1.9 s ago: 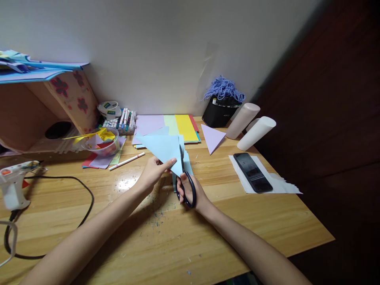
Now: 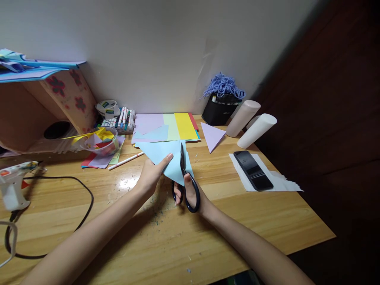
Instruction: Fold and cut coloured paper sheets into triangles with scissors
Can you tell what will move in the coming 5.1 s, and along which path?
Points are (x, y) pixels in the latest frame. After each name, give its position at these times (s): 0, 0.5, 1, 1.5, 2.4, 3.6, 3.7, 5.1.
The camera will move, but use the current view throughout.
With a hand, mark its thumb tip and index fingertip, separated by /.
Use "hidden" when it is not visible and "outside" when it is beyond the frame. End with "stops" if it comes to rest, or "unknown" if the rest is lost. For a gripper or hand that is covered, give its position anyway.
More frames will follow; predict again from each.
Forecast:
black scissors: (185, 182) (185, 180) (186, 179) (187, 178) (203, 159) stops
light blue paper triangles: (166, 157) (166, 157) (167, 157) (168, 157) (166, 149) (159, 164) (161, 165) (216, 124)
lilac paper triangles: (212, 135) (212, 135) (212, 135) (212, 135) (212, 135) (212, 135) (212, 135) (203, 113)
left hand: (171, 157)/(172, 155) (172, 156)/(173, 155) (174, 158)/(174, 157) (174, 159)/(175, 157) (163, 150)/(165, 155) (142, 167)/(144, 177) (147, 165)/(149, 177) (209, 129)/(208, 136)
right hand: (187, 175)/(176, 188) (184, 176)/(177, 189) (186, 174)/(178, 190) (184, 173)/(179, 188) (190, 159)/(193, 159) (191, 158)/(191, 156) (184, 162)/(182, 158) (213, 135)/(216, 132)

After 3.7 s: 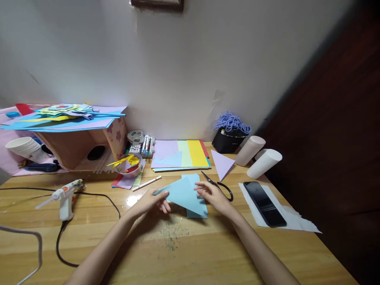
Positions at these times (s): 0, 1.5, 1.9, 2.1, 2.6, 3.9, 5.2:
light blue paper triangles: (182, 194) (222, 159) (178, 183) (176, 184) (176, 187) (201, 152) (193, 151)
lilac paper triangles: (222, 164) (215, 145) (166, 178) (167, 180) (168, 184) hidden hidden
light blue paper scraps: hidden hidden hidden hidden (184, 198) (184, 198) (202, 188)
left hand: (170, 192)/(170, 202) (221, 160)/(220, 165) (171, 187)/(167, 173) (170, 193)/(167, 182) (168, 192)/(169, 186) (164, 187)/(164, 181) (197, 196)/(196, 191)
right hand: (198, 191)/(197, 185) (224, 166)/(227, 162) (187, 186)/(186, 182) (181, 188)/(182, 181) (184, 188)/(182, 177) (209, 162)/(209, 163) (211, 188)/(209, 188)

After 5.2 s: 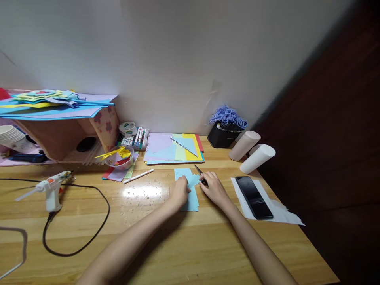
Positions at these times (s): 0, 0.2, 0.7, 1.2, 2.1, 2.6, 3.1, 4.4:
light blue paper scraps: (193, 181) (194, 183) (190, 185) (191, 185) (125, 161) (114, 153) hidden (125, 144)
left hand: (188, 189)/(187, 185) (188, 190)/(188, 188) (188, 190)/(186, 184) (189, 190)/(188, 186) (120, 158)/(129, 155) (99, 157)/(103, 153) (93, 159)/(101, 157) (185, 181)/(180, 169)
right hand: (202, 182)/(200, 182) (202, 183)/(199, 183) (193, 186)/(191, 182) (194, 186)/(194, 184) (122, 154)/(122, 151) (116, 158)/(116, 160) unknown

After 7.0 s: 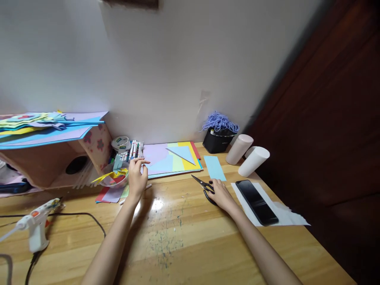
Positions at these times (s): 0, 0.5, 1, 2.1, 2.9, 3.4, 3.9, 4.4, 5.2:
left hand: (144, 166)/(149, 163) (147, 171)/(150, 170) (165, 172)/(166, 167) (166, 163)/(164, 168) (168, 167)/(167, 167) (166, 166)/(167, 165) stops
right hand: (211, 192)/(208, 183) (182, 166)/(180, 162) (179, 169)/(177, 164) (182, 167)/(183, 166) (180, 165)/(181, 168) (181, 165)/(180, 163) (180, 163)/(179, 165) (180, 164)/(180, 165) (181, 168)/(180, 167)

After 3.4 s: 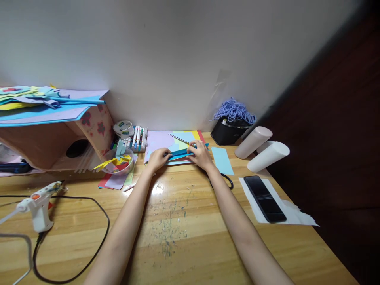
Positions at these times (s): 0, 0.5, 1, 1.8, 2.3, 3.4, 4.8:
light green paper sheet: hidden hidden hidden hidden hidden (179, 160) (192, 199)
left hand: (171, 155)/(172, 154) (171, 156)/(174, 154) (170, 154)/(171, 155) (171, 153)/(171, 153) (173, 158)/(174, 156) (170, 157)/(171, 154) (151, 195)/(156, 198)
right hand: (187, 156)/(187, 154) (187, 153)/(185, 155) (186, 154)/(187, 155) (187, 158)/(185, 158) (187, 157)/(187, 158) (186, 156)/(187, 156) (218, 226)/(204, 222)

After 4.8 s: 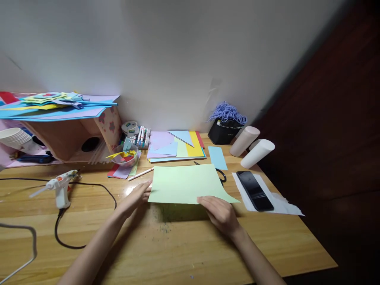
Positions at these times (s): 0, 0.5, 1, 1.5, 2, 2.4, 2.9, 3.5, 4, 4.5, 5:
light green paper sheet: (187, 184) (183, 190) (177, 184) (176, 186) (182, 189) (180, 190) (171, 165) (163, 152) (164, 155) stops
left hand: (152, 181)/(157, 185) (158, 191)/(157, 187) (168, 192)/(168, 187) (169, 187)/(170, 181) (175, 173)/(177, 173) (173, 174)/(175, 175) (163, 146)/(162, 150) (151, 141)/(151, 142) stops
right hand: (208, 207)/(196, 202) (221, 196)/(224, 190) (196, 197)/(187, 192) (188, 181)/(191, 171) (190, 182)/(189, 179) (191, 181)/(189, 181) (182, 157)/(182, 156) (179, 143)/(180, 140) (181, 143)/(183, 139) stops

